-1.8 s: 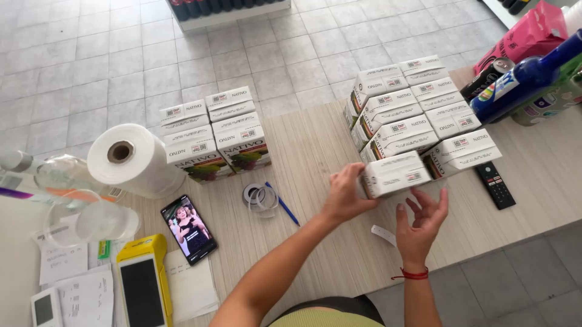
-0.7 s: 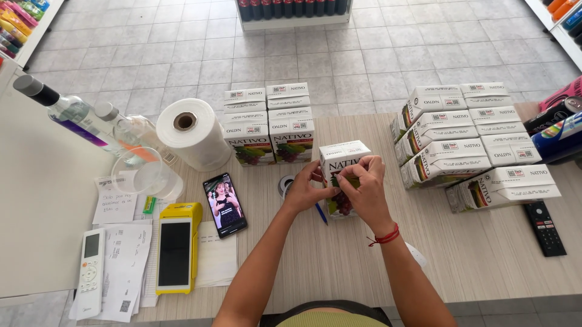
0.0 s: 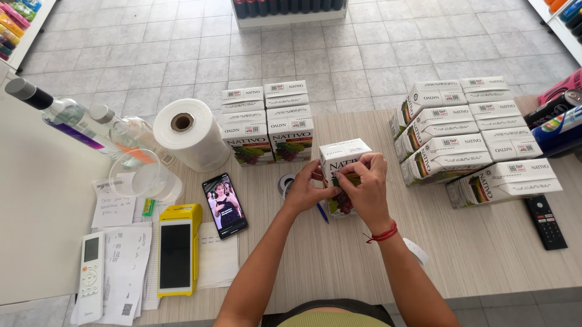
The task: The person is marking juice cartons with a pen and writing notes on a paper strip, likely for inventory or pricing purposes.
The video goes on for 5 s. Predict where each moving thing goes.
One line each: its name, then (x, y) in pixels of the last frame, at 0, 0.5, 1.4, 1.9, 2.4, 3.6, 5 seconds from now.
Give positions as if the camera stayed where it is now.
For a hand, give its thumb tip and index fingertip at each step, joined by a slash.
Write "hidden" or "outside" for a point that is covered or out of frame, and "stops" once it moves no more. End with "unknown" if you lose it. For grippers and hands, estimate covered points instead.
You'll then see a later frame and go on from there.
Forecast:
Nativo juice carton: (346, 171) (346, 172) (335, 113) (329, 101) stops
Nativo juice carton: (447, 158) (447, 158) (447, 158) (447, 158) (447, 158) (442, 156) (350, 143)
left hand: (341, 191)/(329, 160) (341, 192)/(328, 162) (307, 207)/(310, 196) (308, 235)/(311, 225) (318, 237)/(323, 228) (335, 241)/(341, 234) (292, 203)/(277, 195)
right hand: (338, 173)/(346, 174) (343, 187)/(378, 161) (323, 140)/(344, 119) (319, 131)/(339, 110) (319, 131)/(337, 112) (420, 159)/(471, 144) (312, 208)/(325, 198)

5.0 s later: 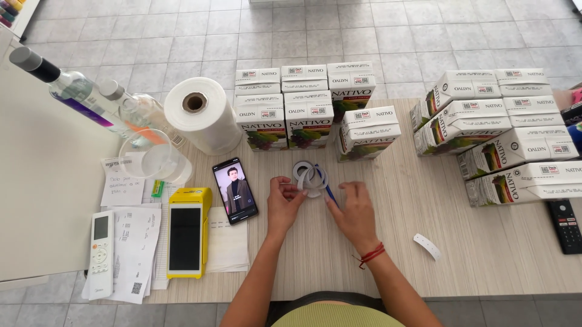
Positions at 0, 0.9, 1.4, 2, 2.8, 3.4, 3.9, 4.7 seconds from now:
blue pen: (329, 192) (359, 240) (355, 237) (376, 238) (364, 224) stops
left hand: (306, 191)/(290, 182) (336, 208)/(325, 198) (338, 199)/(331, 190) stops
right hand: (326, 197)/(340, 187) (342, 213)/(344, 217) (346, 216)/(352, 225) (361, 208)/(358, 215) (340, 208)/(344, 213) stops

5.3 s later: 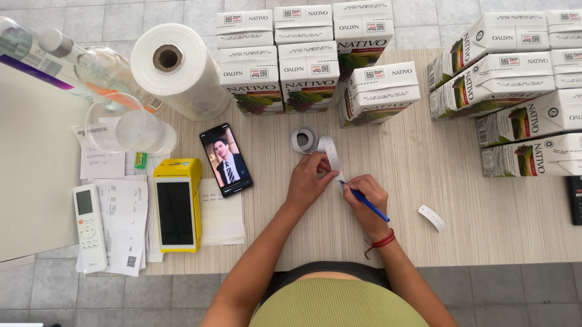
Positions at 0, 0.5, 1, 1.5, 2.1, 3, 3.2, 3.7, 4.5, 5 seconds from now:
blue pen: (366, 203) (365, 202) (365, 202) (367, 202) (375, 203) (353, 166) stops
roll of white paper label strip: (316, 146) (317, 146) (316, 146) (317, 146) (317, 146) (308, 155) (307, 159) (306, 164) (300, 169) (300, 169)
left hand: (337, 173)/(328, 162) (337, 173)/(328, 162) (337, 173)/(327, 162) (337, 173)/(327, 162) (336, 173)/(327, 162) (325, 160)/(312, 151) (326, 163)/(312, 153) (324, 159)/(309, 151) (354, 124)/(373, 89) (351, 121)/(369, 88)
right hand: (345, 182)/(348, 189) (343, 182)/(347, 189) (343, 182)/(346, 190) (345, 181)/(349, 189) (353, 178)/(356, 189) (328, 179)/(330, 166) (326, 181)/(326, 170) (331, 175)/(330, 174) (371, 117)/(374, 119) (365, 111)/(381, 116)

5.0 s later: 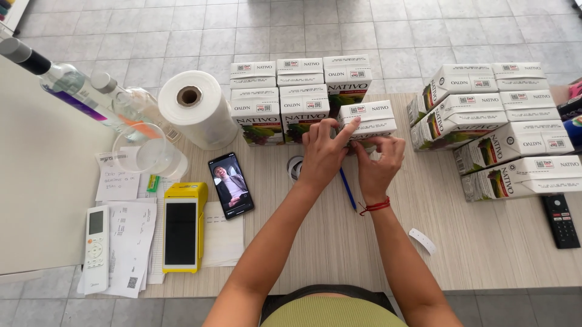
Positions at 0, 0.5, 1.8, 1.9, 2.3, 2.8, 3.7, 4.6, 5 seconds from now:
Nativo juice carton: (366, 124) (368, 123) (353, 108) stops
left hand: (344, 148)/(356, 119) (358, 140)/(357, 119) (337, 115)/(340, 97) (337, 115)/(339, 98) (298, 134)/(243, 114) (283, 127)/(224, 119) (367, 73)/(359, 57) (367, 61)/(356, 42) (366, 199)/(366, 201)
right hand: (354, 139)/(368, 143) (366, 151)/(394, 131) (344, 131)/(365, 116) (343, 132)/(365, 117) (339, 137)/(361, 120) (334, 135)/(360, 119) (334, 135)/(357, 118) (350, 143)/(369, 118) (434, 135)/(485, 93)

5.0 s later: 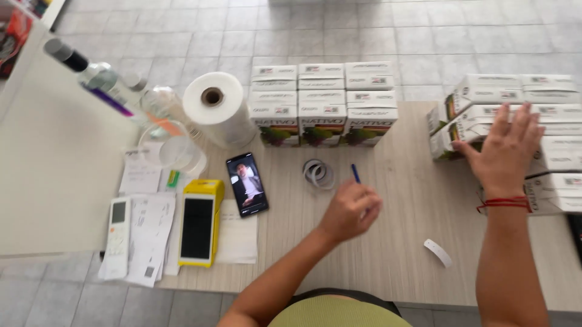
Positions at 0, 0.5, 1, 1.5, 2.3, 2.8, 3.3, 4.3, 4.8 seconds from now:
Nativo juice carton: (473, 132) (466, 136) (414, 135) stops
blue pen: (356, 174) (356, 174) (356, 174) (356, 174) (364, 185) (357, 239) (358, 237) (357, 238) (362, 237)
left hand: (380, 205)/(379, 207) (359, 234)/(359, 233) (351, 231)/(350, 231) (307, 195)/(294, 185) (323, 195)/(307, 184) (343, 209)/(337, 208) (347, 206)/(343, 211) (346, 205)/(343, 205) (343, 200)/(340, 199)
right hand: (453, 144)/(509, 104) (459, 132)/(496, 119) (400, 131)/(431, 116) (381, 163)/(416, 145) (360, 202)/(368, 193) (345, 213)/(347, 217) (351, 211)/(351, 218) (352, 215)/(354, 224) (354, 218)/(362, 230)

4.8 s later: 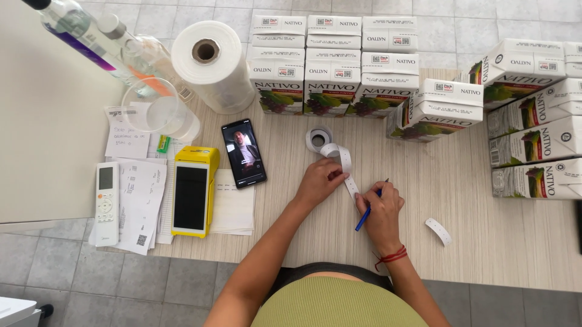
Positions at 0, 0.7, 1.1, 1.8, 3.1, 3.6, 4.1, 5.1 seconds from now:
blue pen: (366, 214) (388, 204) (376, 200) stops
right hand: (358, 194)/(364, 206) (380, 178)/(367, 177) (354, 183)/(355, 184) stops

